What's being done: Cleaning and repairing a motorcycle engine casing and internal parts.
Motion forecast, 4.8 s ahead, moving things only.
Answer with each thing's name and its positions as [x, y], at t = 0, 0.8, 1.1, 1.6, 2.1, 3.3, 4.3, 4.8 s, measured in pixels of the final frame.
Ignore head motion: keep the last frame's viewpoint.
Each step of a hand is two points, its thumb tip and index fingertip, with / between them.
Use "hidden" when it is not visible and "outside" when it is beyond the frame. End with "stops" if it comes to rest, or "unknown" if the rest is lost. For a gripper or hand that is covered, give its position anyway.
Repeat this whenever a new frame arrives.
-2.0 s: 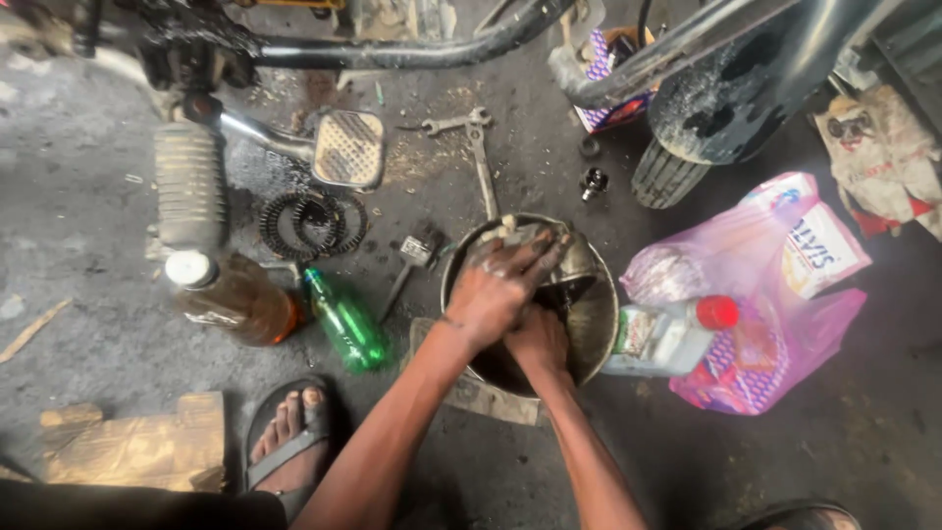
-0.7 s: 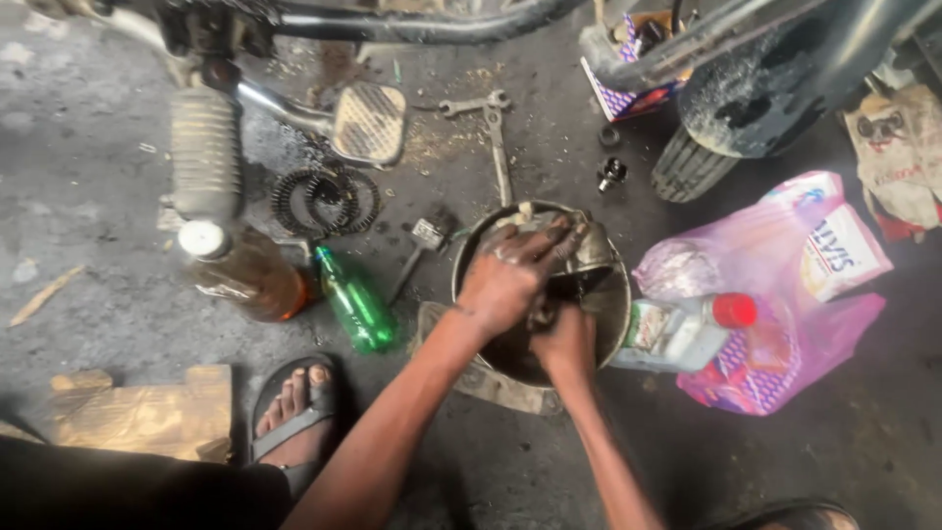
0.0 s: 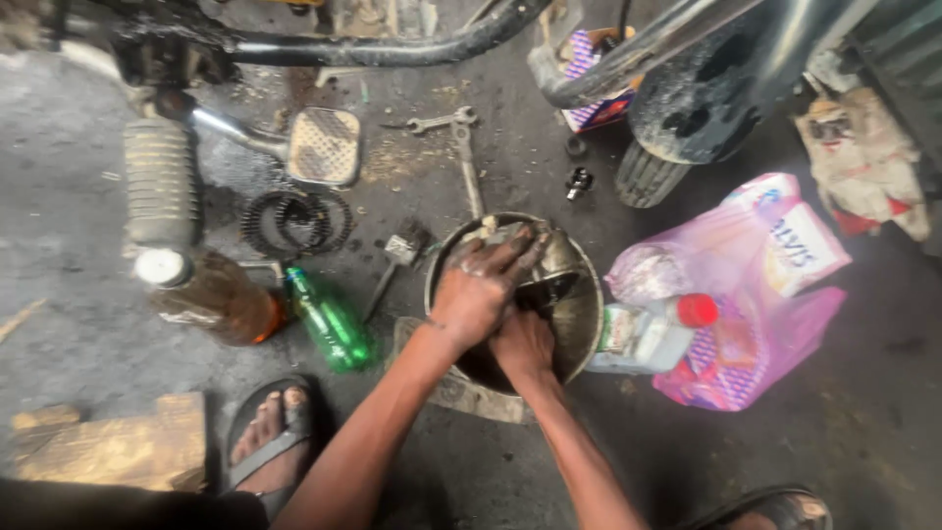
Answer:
metal engine casing cover: [533, 269] [542, 278] [548, 282] [546, 294] [544, 301] [512, 300] [509, 275] [500, 271]
left hand: [500, 289]/[540, 237] [510, 298]/[550, 241] [514, 303]/[556, 252] [504, 310]/[550, 264] [509, 316]/[553, 247] [500, 311]/[505, 294] [489, 280]/[494, 279] [485, 269]/[490, 267]
right hand: [486, 323]/[493, 324] [499, 327]/[503, 314] [499, 341]/[500, 325] [507, 352]/[511, 341] [528, 372]/[533, 350] [539, 353]/[552, 331] [483, 348]/[493, 340] [474, 341]/[481, 332]

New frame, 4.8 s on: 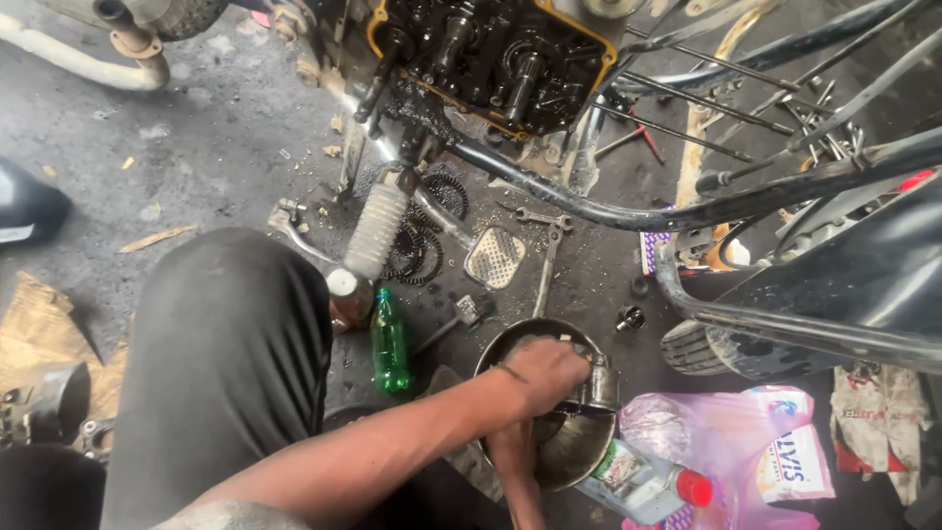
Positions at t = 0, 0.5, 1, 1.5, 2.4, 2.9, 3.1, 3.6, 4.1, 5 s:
left hand: [569, 378]/[573, 378] [564, 374]/[569, 376] [565, 380]/[572, 380] [565, 376]/[572, 378] [567, 375]/[575, 376] [549, 377]/[575, 374] [539, 388]/[574, 365] [536, 392]/[561, 367] [537, 394]/[552, 389] [538, 389]/[546, 384]
right hand: [506, 412]/[511, 405] [507, 410]/[512, 388] [560, 474]/[567, 452] [548, 410]/[550, 394] [550, 410]/[554, 411] [545, 444]/[555, 436] [525, 459]/[546, 451] [520, 450]/[539, 433] [553, 455]/[559, 459] [547, 454]/[559, 453]

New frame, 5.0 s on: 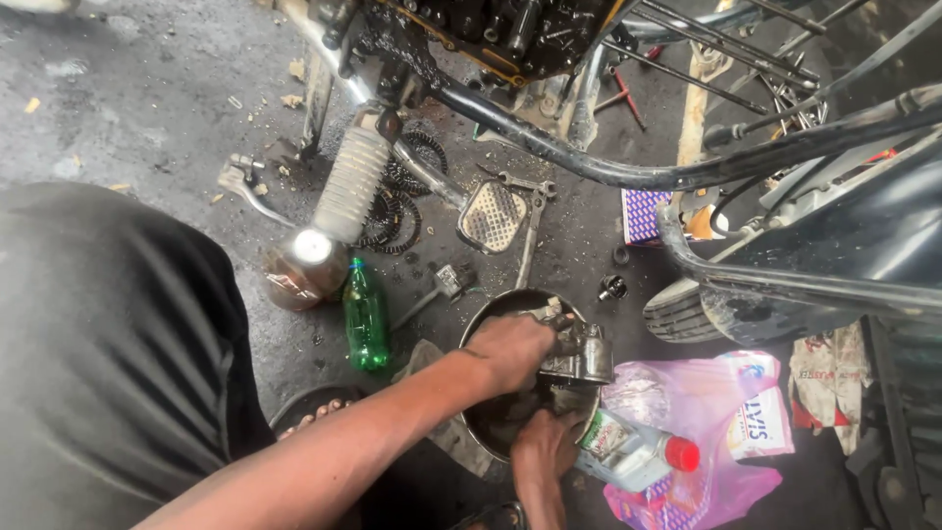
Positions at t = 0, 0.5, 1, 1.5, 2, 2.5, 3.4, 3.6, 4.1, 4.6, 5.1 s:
left hand: [529, 364]/[536, 357] [528, 363]/[538, 359] [525, 367]/[534, 358] [525, 374]/[534, 363] [530, 369]/[540, 354] [529, 372]/[535, 359] [535, 372]/[554, 346] [531, 373]/[543, 357] [540, 366]/[547, 354] [536, 365]/[543, 354] [536, 372]/[544, 347]
right hand: [531, 425]/[542, 424] [547, 417]/[547, 424] [531, 418]/[538, 407] [526, 410]/[526, 412] [534, 412]/[532, 418] [517, 425]/[530, 424] [498, 391]/[505, 381] [489, 382]/[511, 354] [497, 368]/[511, 350] [500, 383]/[507, 378] [496, 392]/[512, 356]

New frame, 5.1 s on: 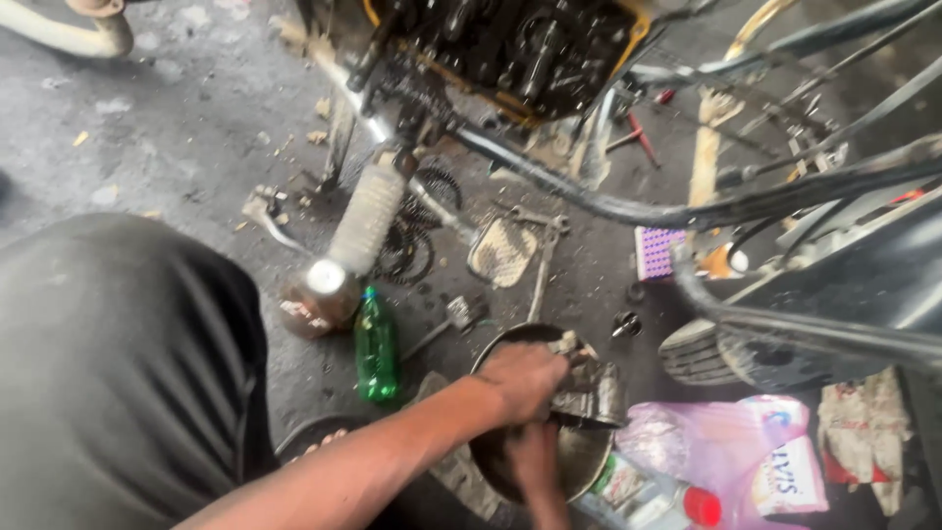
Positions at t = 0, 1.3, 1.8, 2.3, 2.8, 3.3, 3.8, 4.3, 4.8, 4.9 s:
right hand: [502, 428]/[518, 391] [504, 444]/[511, 428] [497, 435]/[500, 417] [495, 427]/[506, 396] [488, 434]/[502, 410] [499, 432]/[505, 411] [489, 438]/[498, 412] [500, 427]/[503, 413] [488, 436]/[504, 411] [496, 435]/[509, 407]

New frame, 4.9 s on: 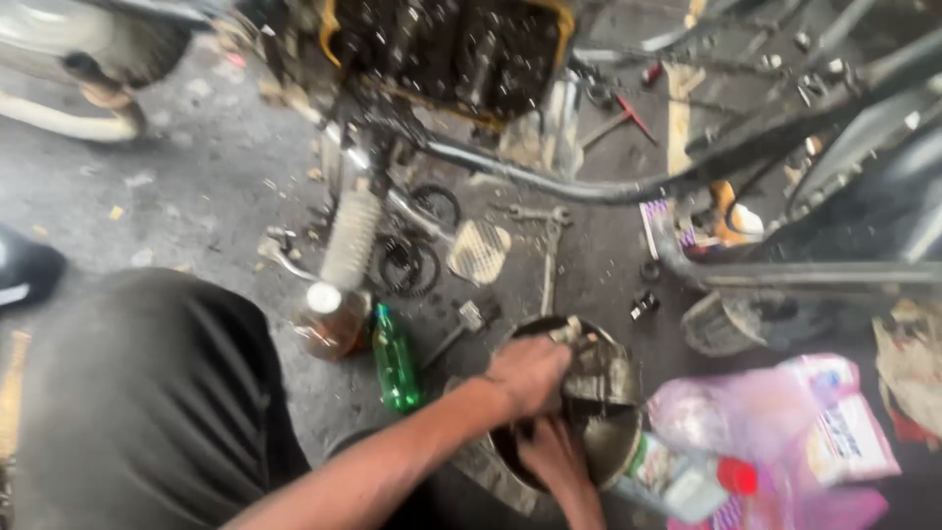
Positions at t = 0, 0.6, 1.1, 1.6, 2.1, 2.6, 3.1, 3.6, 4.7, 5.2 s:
metal engine casing cover: [592, 380] [596, 391] [596, 390] [598, 389] [577, 381] [589, 388] [594, 390] [607, 390] [599, 404] [601, 398]
left hand: [558, 398]/[563, 374] [557, 402]/[564, 370] [550, 403]/[559, 381] [555, 386]/[559, 370] [541, 392]/[554, 367] [537, 400]/[543, 390] [554, 398]/[562, 374] [554, 407]/[557, 388] stops
right hand: [511, 434]/[523, 406] [513, 430]/[529, 414] [516, 430]/[522, 413] [502, 425]/[507, 421] [512, 429]/[512, 404] [499, 428]/[510, 409] [498, 427]/[522, 394] [514, 433]/[527, 417] [501, 424]/[503, 399] [515, 439]/[517, 406]

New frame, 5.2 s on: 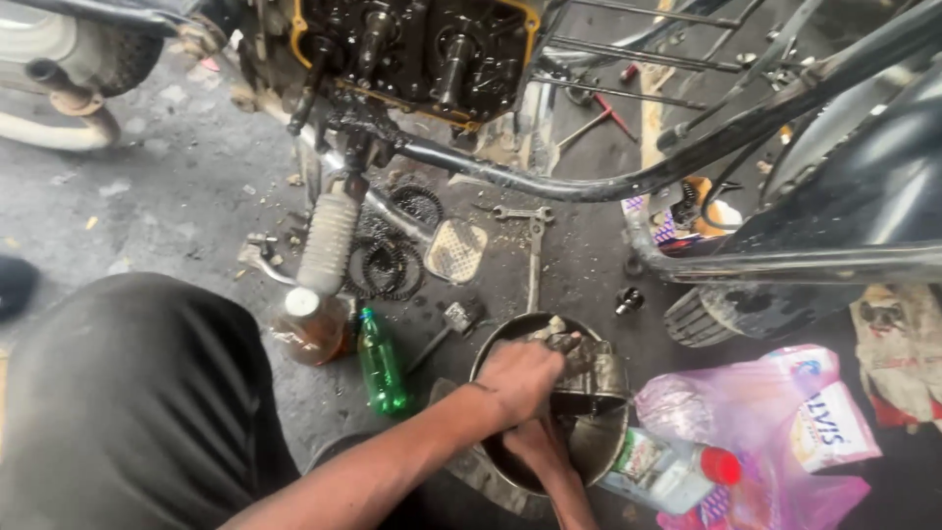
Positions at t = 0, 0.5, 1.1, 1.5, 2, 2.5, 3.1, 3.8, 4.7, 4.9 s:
metal engine casing cover: [583, 380] [572, 374] [577, 384] [574, 389] [538, 385] [559, 374] [549, 391] [551, 390] [553, 387] [550, 382]
left hand: [542, 389]/[547, 373] [546, 379]/[552, 362] [536, 398]/[565, 388] [556, 441]/[568, 330] [509, 345]/[546, 318] [526, 353]/[551, 332] [522, 364]/[552, 338] [517, 365]/[552, 341] [530, 374]/[560, 348] [526, 371]/[561, 346]
right hand: [504, 426]/[505, 394] [501, 436]/[512, 406] [505, 386]/[515, 377] [584, 368]/[598, 354] [589, 357]/[588, 347] [513, 440]/[518, 413] [510, 446]/[511, 431] [498, 448]/[507, 427] [512, 446]/[522, 427] [557, 446]/[558, 418]

